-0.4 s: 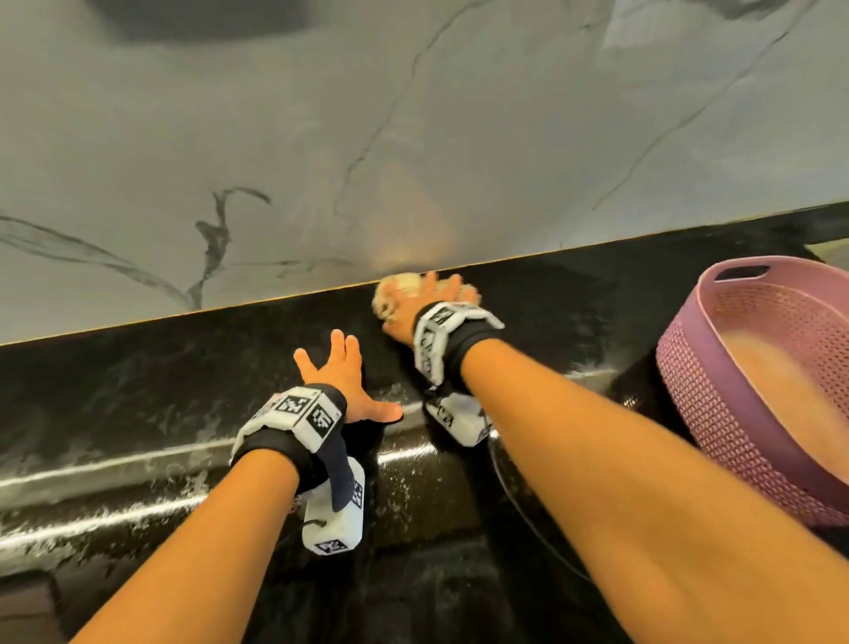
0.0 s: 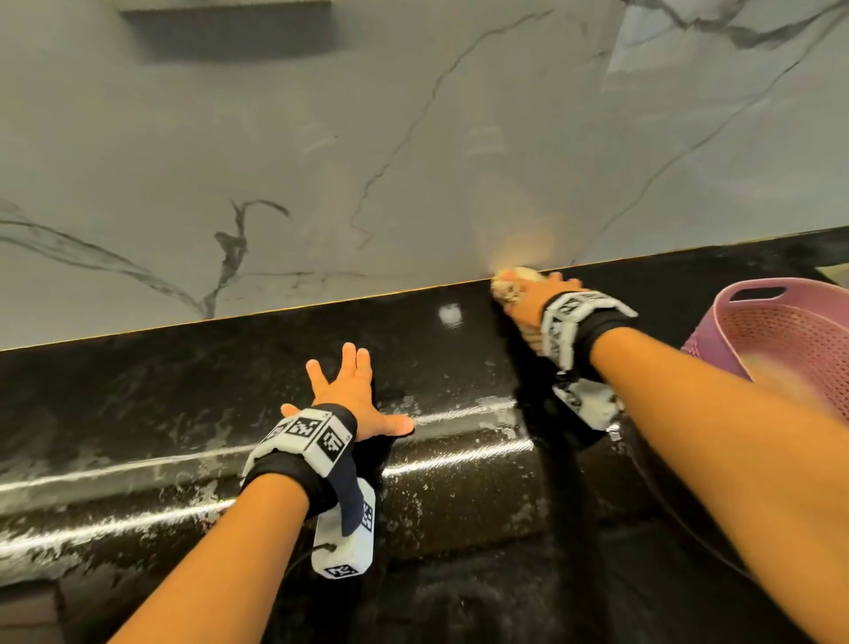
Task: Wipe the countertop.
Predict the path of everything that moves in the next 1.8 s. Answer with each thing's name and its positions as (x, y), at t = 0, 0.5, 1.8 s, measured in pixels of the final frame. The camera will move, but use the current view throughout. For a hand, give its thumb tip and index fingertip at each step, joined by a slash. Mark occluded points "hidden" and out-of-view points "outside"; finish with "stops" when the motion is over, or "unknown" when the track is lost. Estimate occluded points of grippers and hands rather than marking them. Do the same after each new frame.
beige checked cloth: (517, 292) (571, 342) outside
left hand: (411, 425)/(360, 351) (412, 415)/(359, 346) outside/(781, 494)
right hand: (503, 287)/(522, 282) (563, 349)/(553, 316) outside

